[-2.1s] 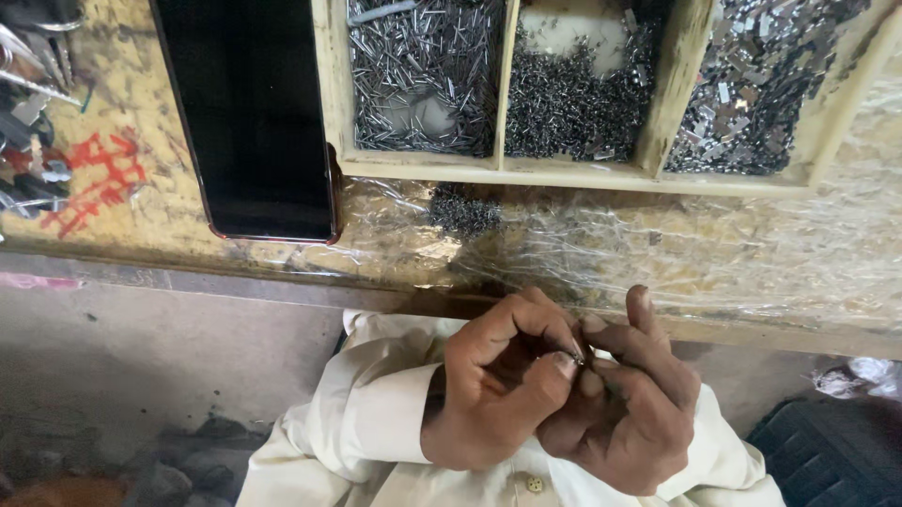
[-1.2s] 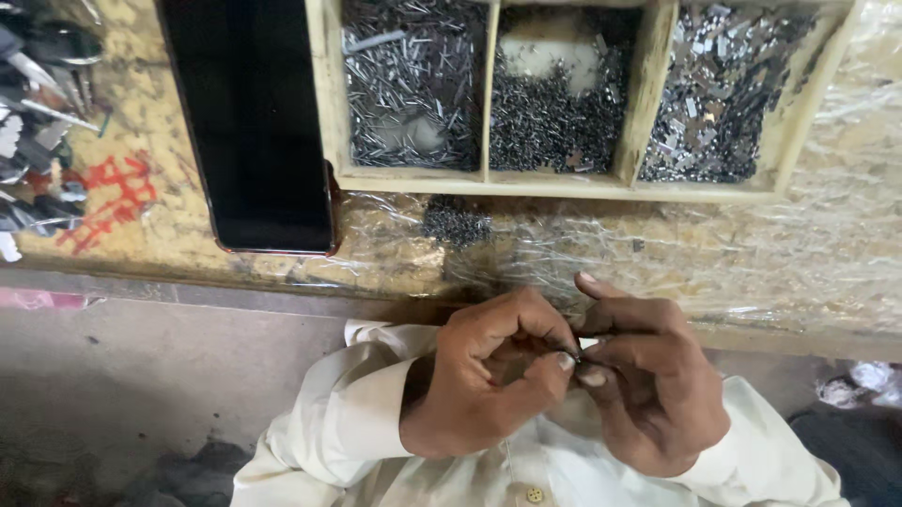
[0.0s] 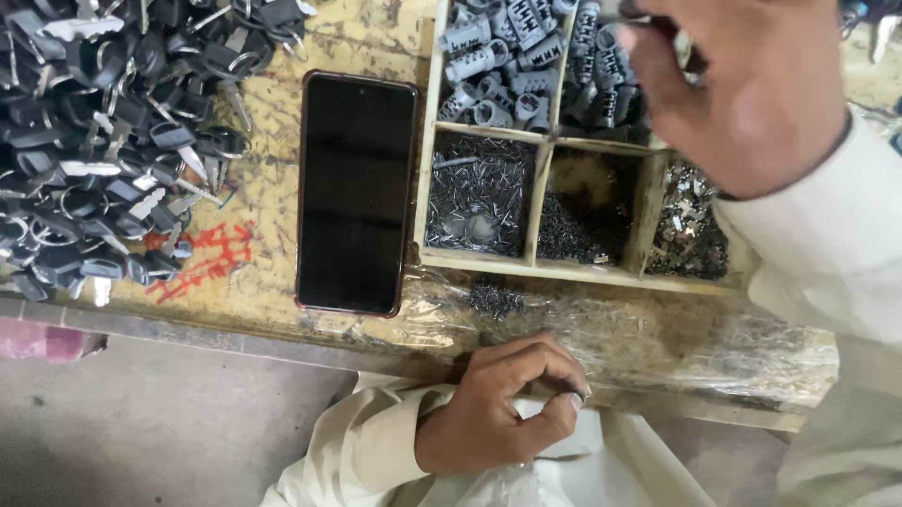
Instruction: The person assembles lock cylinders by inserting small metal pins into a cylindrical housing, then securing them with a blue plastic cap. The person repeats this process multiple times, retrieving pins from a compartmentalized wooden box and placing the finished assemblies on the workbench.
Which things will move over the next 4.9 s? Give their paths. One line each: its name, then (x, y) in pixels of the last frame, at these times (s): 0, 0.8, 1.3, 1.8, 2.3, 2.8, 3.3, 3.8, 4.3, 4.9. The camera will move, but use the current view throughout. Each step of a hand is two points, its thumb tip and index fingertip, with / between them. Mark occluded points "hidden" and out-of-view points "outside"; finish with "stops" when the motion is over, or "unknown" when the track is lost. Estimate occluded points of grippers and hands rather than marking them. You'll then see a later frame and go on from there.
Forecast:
grey lock cylinder housing: hidden (606, 197) (593, 428) (585, 468) (576, 477) (565, 487) (583, 494) (580, 425) (559, 393) hidden
blue lock cap: hidden hidden hidden hidden hidden hidden hidden (732, 363) (588, 419) (567, 467)
small metal wafer and pin set: (579, 397) (576, 403) (567, 436) (577, 450) hidden hidden hidden hidden hidden hidden
left hand: (567, 404)/(576, 393) (567, 412)/(573, 403) (558, 437)/(563, 433) (566, 464)/(555, 451) (603, 488)/(610, 441) (561, 484)/(564, 476) (578, 498)/(586, 481) (576, 435)/(581, 422) (553, 410)/(559, 399) (542, 465)/(557, 421)
right hand: (587, 69)/(605, 35) (635, 211)/(636, 206) (596, 434)/(613, 395) (599, 474)/(580, 433) (604, 431)/(613, 401) (878, 246)/(888, 232) (885, 227)/(895, 209) (732, 358)/(753, 351) (595, 432)/(578, 396) (582, 435)/(594, 447)

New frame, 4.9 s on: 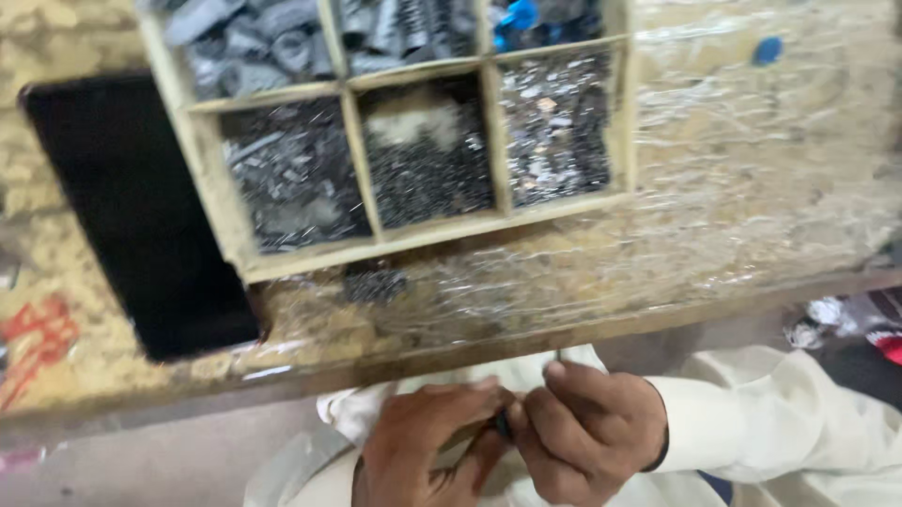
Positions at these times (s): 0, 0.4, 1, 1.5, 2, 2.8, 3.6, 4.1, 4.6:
blue lock cap: (503, 422) (508, 424) (506, 389) (506, 379) (502, 385) (504, 378) (582, 259) (638, 173) (638, 173)
pair of black-headed keys on a ring: hidden hidden hidden hidden (718, 215) (723, 212) (541, 383) (630, 122) (630, 122)
bunch of black-headed keys: hidden hidden hidden outside (742, 164) stops
left hand: (491, 422)/(487, 377) (500, 433)/(512, 404) (494, 393)/(502, 366) (504, 383)/(506, 356) (497, 393)/(508, 362) (499, 387)/(504, 354) (495, 401)/(494, 367) (529, 417)/(506, 347) (468, 396)/(474, 395)
right hand: (503, 389)/(519, 397) (704, 257)/(789, 176) outside outside (746, 239)/(763, 220) (716, 255)/(721, 236) (565, 398)/(551, 374) (581, 283)/(583, 253) (547, 285)/(546, 264)

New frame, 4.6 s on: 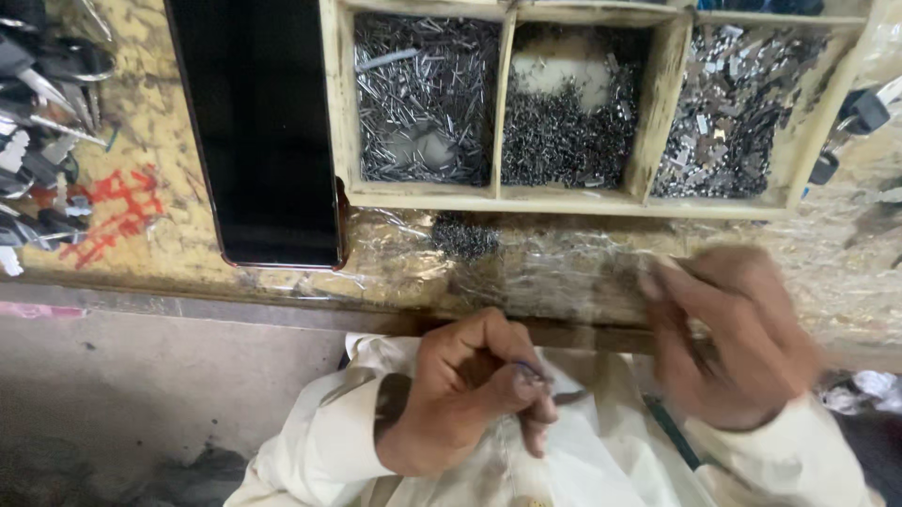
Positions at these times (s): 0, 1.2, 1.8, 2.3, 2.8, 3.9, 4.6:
small metal wafer and pin set: (531, 372) (576, 369) (585, 383) (535, 334) (546, 323) (582, 360) (596, 380)
left hand: (527, 384)/(530, 384) (563, 383)/(560, 367) (570, 389)/(566, 377) (535, 347)/(530, 330) (544, 339)/(540, 317) (567, 364)/(568, 359) (583, 384)/(582, 374)
right hand: (632, 291)/(642, 270) (609, 381)/(607, 360) (603, 371)/(606, 360) (521, 179)/(463, 151) (522, 154)/(489, 136) (592, 353)/(612, 354) (611, 373)/(625, 370)

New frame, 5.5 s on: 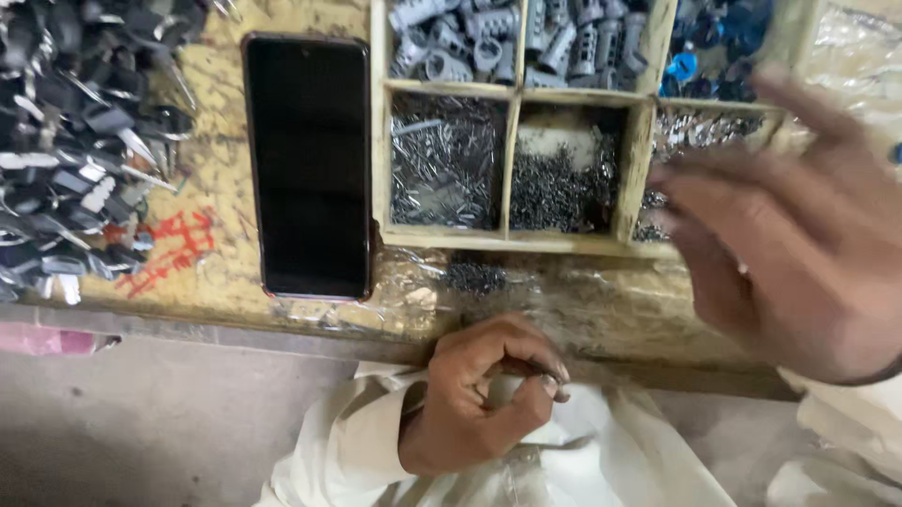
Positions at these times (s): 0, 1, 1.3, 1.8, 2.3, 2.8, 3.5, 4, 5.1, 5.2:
grey lock cylinder housing: hidden hidden hidden hidden hidden (578, 401) (583, 429) hidden (562, 381) (550, 380)
blue lock cap: hidden hidden hidden hidden hidden hidden hidden hidden (621, 385) (593, 393)
small metal wafer and pin set: (552, 379) (566, 397) (577, 361) (544, 385) (560, 366) (557, 419) (562, 418) hidden hidden hidden
left hand: (542, 382)/(550, 373) (550, 400)/(555, 391) (566, 363)/(568, 350) (542, 387)/(544, 375) (549, 377)/(555, 362) (538, 416)/(544, 406) (550, 434)/(542, 421) (578, 454)/(582, 400) (557, 400)/(558, 390) (551, 397)/(545, 384)
right hand: (648, 227)/(648, 205) (611, 407)/(611, 389) (618, 373)/(624, 334) (700, 279)/(701, 232) (578, 75)/(578, 21) (604, 409)/(592, 368) (604, 428)/(606, 391) (600, 410)/(614, 386) (632, 407)/(633, 377) (616, 410)/(613, 380)

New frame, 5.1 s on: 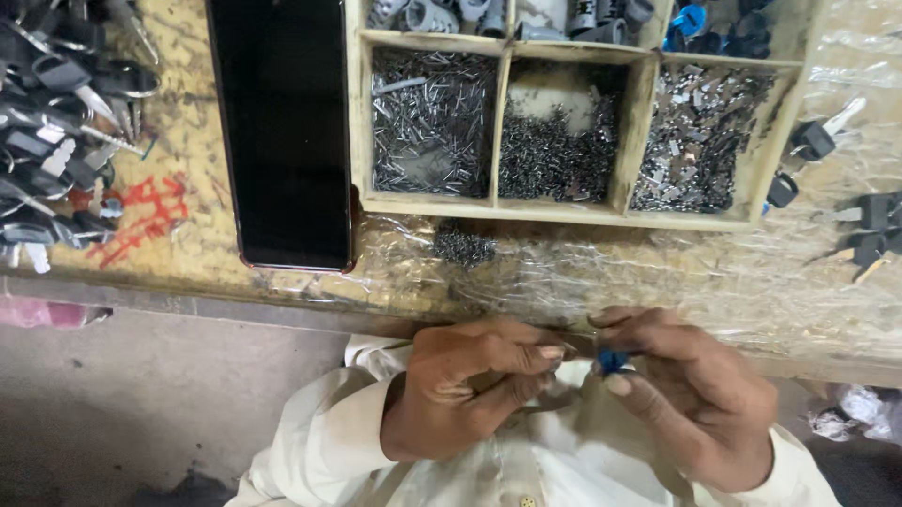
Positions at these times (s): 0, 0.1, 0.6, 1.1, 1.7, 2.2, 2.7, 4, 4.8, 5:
grey lock cylinder housing: hidden hidden hidden hidden (744, 209) (710, 269) (682, 318) hidden hidden hidden
blue lock cap: (765, 208) (765, 208) (765, 208) (765, 208) (765, 208) (628, 298) (666, 333) hidden hidden hidden
grey lock cylinder housing: (551, 356) (539, 354) hidden hidden (537, 385) (534, 354) (542, 363) hidden hidden hidden
blue lock cap: (612, 361) (583, 368) (565, 368) (551, 414) (554, 390) (551, 353) (556, 360) hidden hidden hidden
pair of black-headed keys on a ring: (799, 161) (799, 161) (799, 161) (799, 161) (804, 166) (650, 339) (630, 366) hidden hidden hidden
left hand: (545, 375)/(547, 365) (540, 371)/(533, 359) (536, 365)/(544, 348) (541, 426)/(547, 369) (551, 398)/(564, 369) (541, 360)/(554, 324) (546, 402)/(548, 338) (561, 396)/(552, 331) (513, 380)/(512, 369) (516, 361)/(501, 354)
right hand: (623, 382)/(625, 352) (606, 385)/(604, 355) (582, 382)/(593, 349) (559, 404)/(573, 400) (821, 185)/(849, 133) (671, 359)/(685, 331) (612, 398)/(594, 374) (733, 212)/(728, 193) (575, 287)/(587, 277) (562, 271)/(562, 263)

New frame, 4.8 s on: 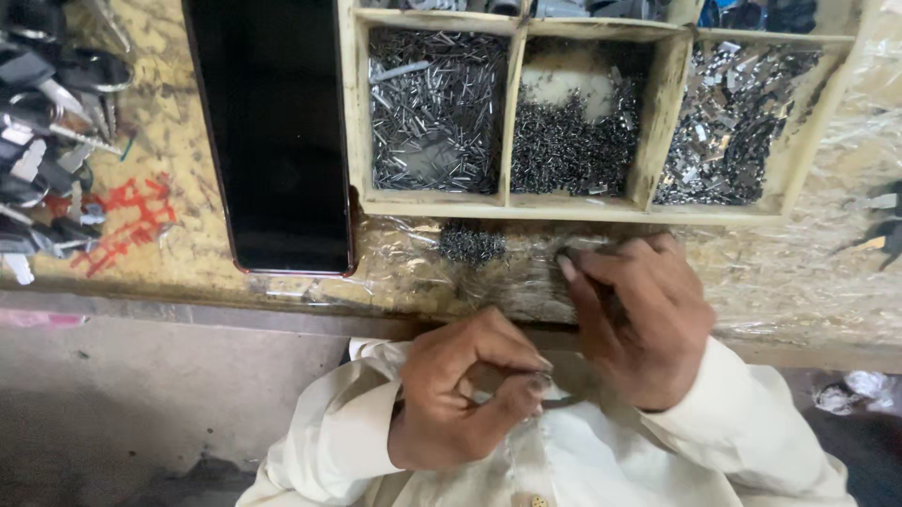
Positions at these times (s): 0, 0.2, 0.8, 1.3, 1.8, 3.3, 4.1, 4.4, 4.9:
small metal wafer and pin set: (543, 376) (534, 364) (553, 364) (588, 372) (576, 366) (579, 372) (589, 381) (588, 381) (580, 369)
left hand: (525, 381)/(523, 368) (526, 360)/(511, 352) (548, 379)/(547, 368) (574, 382)/(568, 369) (559, 377)/(554, 359) (562, 377)/(563, 370) (579, 383)/(581, 380) (576, 392)/(580, 378) (572, 380)/(569, 372)
right hand: (586, 280)/(601, 271) (573, 263)/(574, 256) (616, 383)/(610, 380) (609, 378)/(610, 367) (586, 359)/(616, 342) (599, 382)/(608, 381) (600, 378)/(631, 379) (592, 384)/(625, 369) (587, 360)/(599, 344)

